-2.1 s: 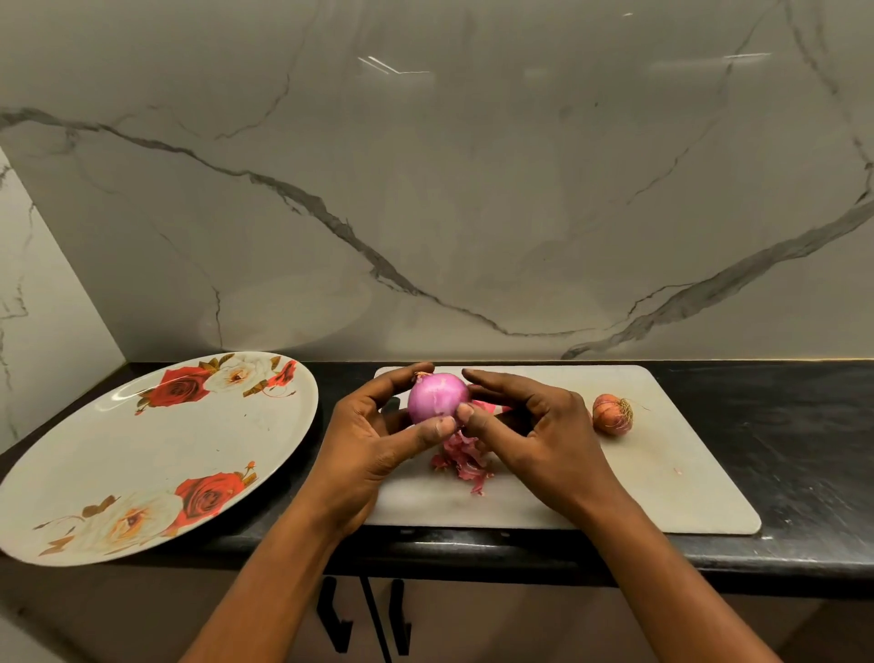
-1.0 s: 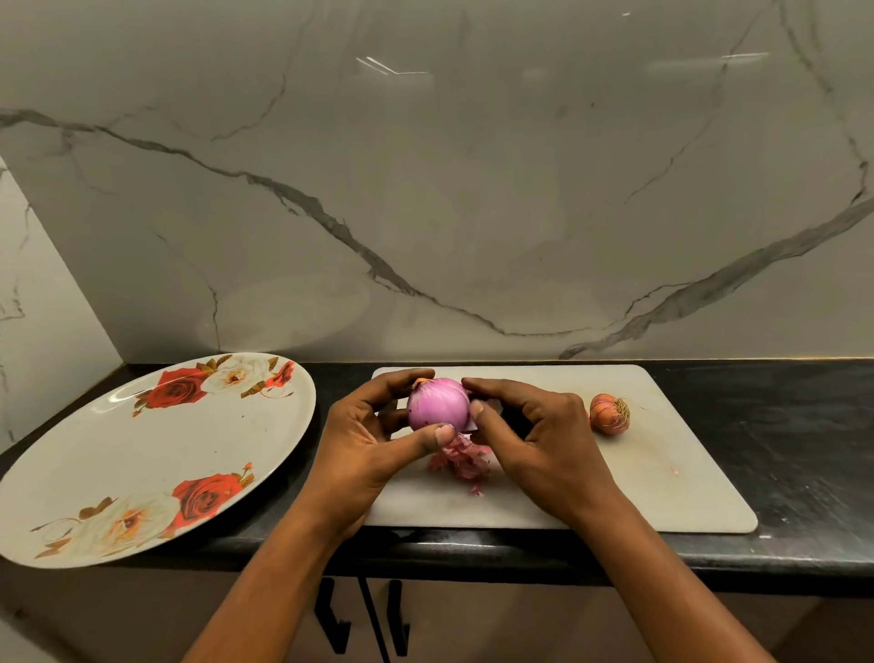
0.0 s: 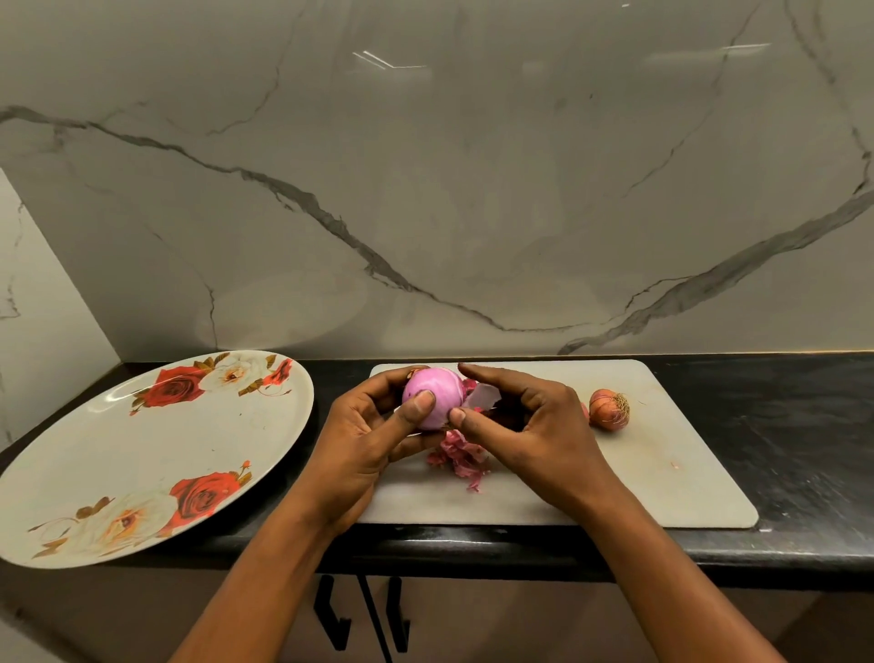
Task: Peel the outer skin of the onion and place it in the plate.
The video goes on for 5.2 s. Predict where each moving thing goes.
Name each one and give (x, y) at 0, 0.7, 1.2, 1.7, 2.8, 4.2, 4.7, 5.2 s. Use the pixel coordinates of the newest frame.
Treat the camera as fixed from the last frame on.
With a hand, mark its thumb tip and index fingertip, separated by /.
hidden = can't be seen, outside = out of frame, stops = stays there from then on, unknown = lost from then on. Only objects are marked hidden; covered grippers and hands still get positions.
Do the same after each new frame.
large purple onion: (434, 396) (438, 400) (434, 398) (418, 390) (443, 406) (434, 411) (434, 411) (409, 384)
left hand: (425, 403)/(430, 373) (434, 408)/(434, 377) (425, 401)/(433, 373) (397, 388)/(416, 367) (435, 421)/(439, 373) (452, 453)/(437, 373) (450, 448)/(439, 373) (400, 393)/(403, 355)
right hand: (460, 413)/(465, 364) (486, 413)/(464, 379) (482, 392)/(470, 380) (491, 396)/(491, 363) (485, 409)/(467, 372) (487, 405)/(466, 361) (484, 394)/(471, 380) (504, 378)/(491, 369)

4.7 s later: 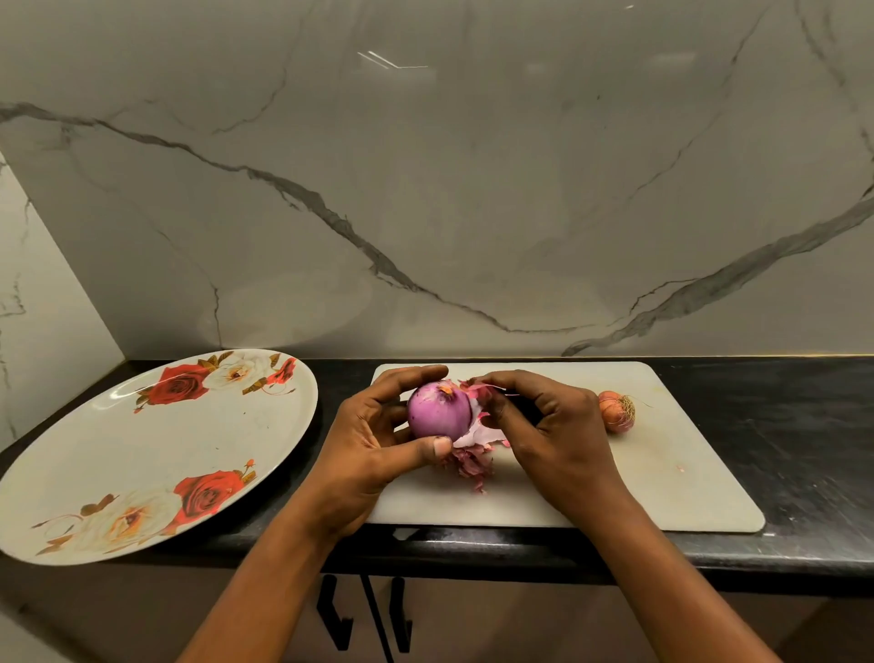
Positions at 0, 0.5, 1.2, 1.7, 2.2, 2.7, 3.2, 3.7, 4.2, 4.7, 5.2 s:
large purple onion: (440, 411) (414, 384) (421, 387) (423, 383) (422, 382) (434, 394) (434, 391) (418, 386) (425, 400) (415, 403) (411, 382)
left hand: (455, 449)/(445, 373) (405, 393)/(408, 355) (418, 386)/(416, 361) (412, 381)/(422, 365) (405, 379)/(408, 352) (411, 375)/(437, 372) (411, 376)/(440, 374) (404, 371)/(420, 365) (445, 420)/(422, 360) (426, 433)/(414, 362) (396, 379)/(417, 362)
right hand: (489, 395)/(477, 380) (509, 379)/(497, 369) (455, 427)/(460, 393) (493, 395)/(475, 388) (477, 422)/(464, 369) (473, 413)/(462, 390) (473, 405)/(465, 393) (484, 409)/(471, 390) (472, 407)/(463, 385) (492, 397)/(486, 390) (493, 409)/(470, 381)

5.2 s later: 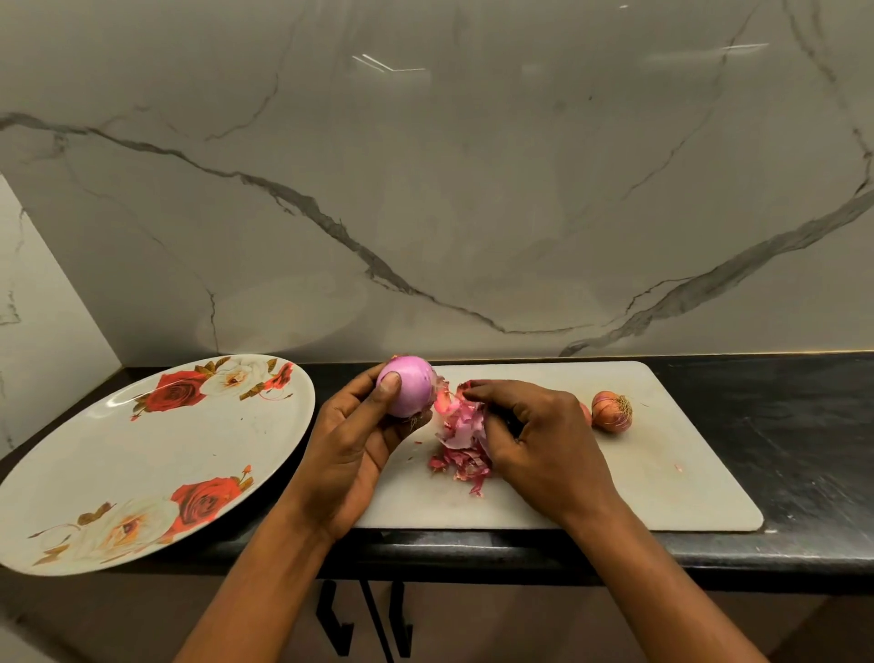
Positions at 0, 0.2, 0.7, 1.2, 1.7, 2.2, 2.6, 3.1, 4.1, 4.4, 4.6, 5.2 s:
large purple onion: (407, 385) (413, 392) (426, 403) (414, 392) (422, 396) (419, 396) (419, 395) (427, 403) (425, 401) (421, 399) (422, 398) (407, 391)
left hand: (392, 382)/(413, 365) (390, 378)/(418, 369) (409, 397)/(423, 368) (385, 381)/(410, 363) (409, 391)/(413, 364) (407, 385)/(412, 370) (404, 392)/(409, 367) (425, 402)/(416, 368) (420, 400)/(415, 369) (410, 395)/(410, 369) (416, 393)/(409, 367) (392, 384)/(398, 363)
right hand: (490, 411)/(467, 383) (475, 404)/(465, 369) (467, 412)/(462, 395) (469, 412)/(466, 409) (453, 422)/(455, 404) (476, 404)/(479, 406) (460, 422)/(449, 397) (456, 429)/(452, 420) (454, 426)/(451, 417) (456, 425)/(456, 420) (450, 425)/(455, 407) (462, 424)/(469, 425)

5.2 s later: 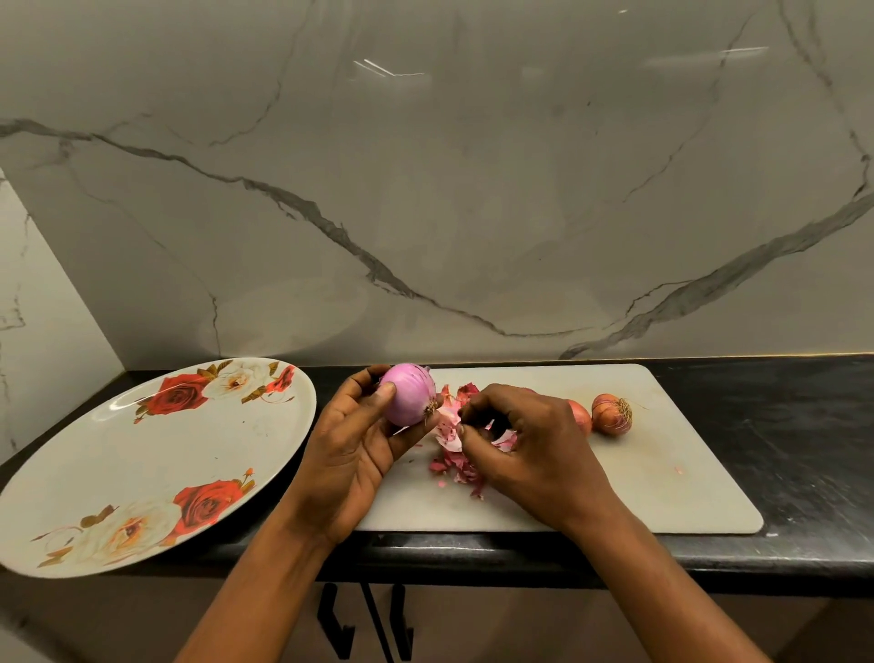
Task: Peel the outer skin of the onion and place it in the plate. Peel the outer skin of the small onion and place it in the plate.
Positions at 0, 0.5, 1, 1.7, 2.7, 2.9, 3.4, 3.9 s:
large purple onion: (407, 394) (420, 420) (420, 427) (417, 435) (407, 401) (315, 380) (211, 435) hidden
left hand: (392, 387)/(399, 366) (416, 436)/(419, 370) (415, 455)/(410, 376) (420, 488)/(420, 390) (423, 431)/(399, 361) (346, 407)/(312, 335) (237, 464)/(226, 396) (302, 424)/(283, 365)
right hand: (462, 427)/(468, 427) (470, 417)/(461, 381) (481, 405)/(477, 397) (468, 416)/(464, 418) (460, 428)/(470, 420) (460, 440)/(452, 422) (461, 461)/(447, 438) (459, 447)/(454, 429)

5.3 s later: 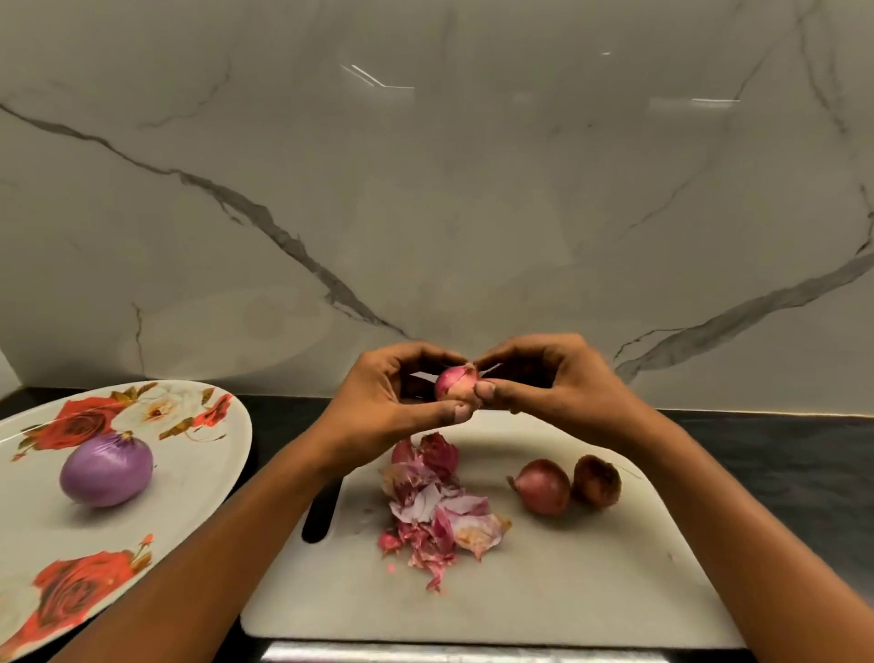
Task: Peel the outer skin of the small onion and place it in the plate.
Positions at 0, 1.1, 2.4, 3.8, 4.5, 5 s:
left hand: (465, 416)/(462, 364) (462, 411)/(452, 368) (449, 405)/(464, 369) (466, 411)/(473, 368) (462, 423)/(471, 372) (455, 422)/(458, 369)
right hand: (483, 388)/(480, 370) (488, 374)/(481, 374) (485, 380)/(475, 371) (491, 377)/(480, 364) (508, 365)/(498, 362) (488, 386)/(478, 370)

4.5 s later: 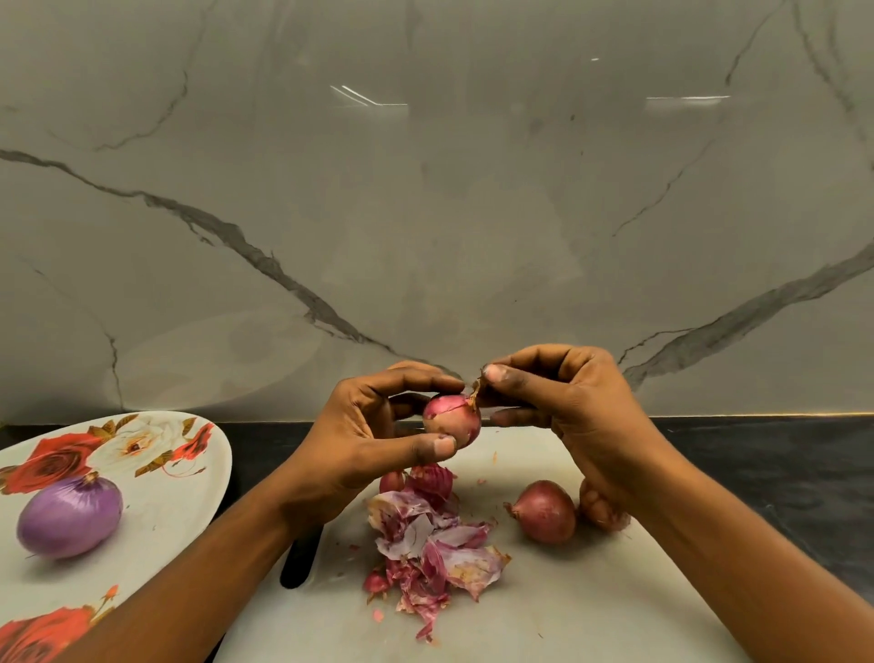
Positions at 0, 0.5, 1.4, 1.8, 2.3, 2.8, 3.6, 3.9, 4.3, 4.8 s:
small red onion: (452, 420) (438, 412) (439, 410) (440, 409) (440, 413) (436, 403) (445, 417) (445, 420) (440, 412) (431, 399)
left hand: (451, 447)/(458, 389) (443, 445)/(445, 386) (443, 444)/(447, 384) (448, 446)/(441, 379) (438, 435)/(442, 385) (427, 421)/(439, 369) (440, 439)/(445, 353) (434, 436)/(446, 354) (432, 413)/(446, 381) (409, 397)/(444, 366)
right hand: (497, 380)/(488, 376) (478, 404)/(467, 387) (485, 406)/(487, 397) (467, 415)/(453, 380) (477, 409)/(467, 395) (491, 389)/(487, 385) (474, 430)/(451, 385) (482, 404)/(455, 383) (481, 398)/(468, 380) (482, 406)/(475, 384)

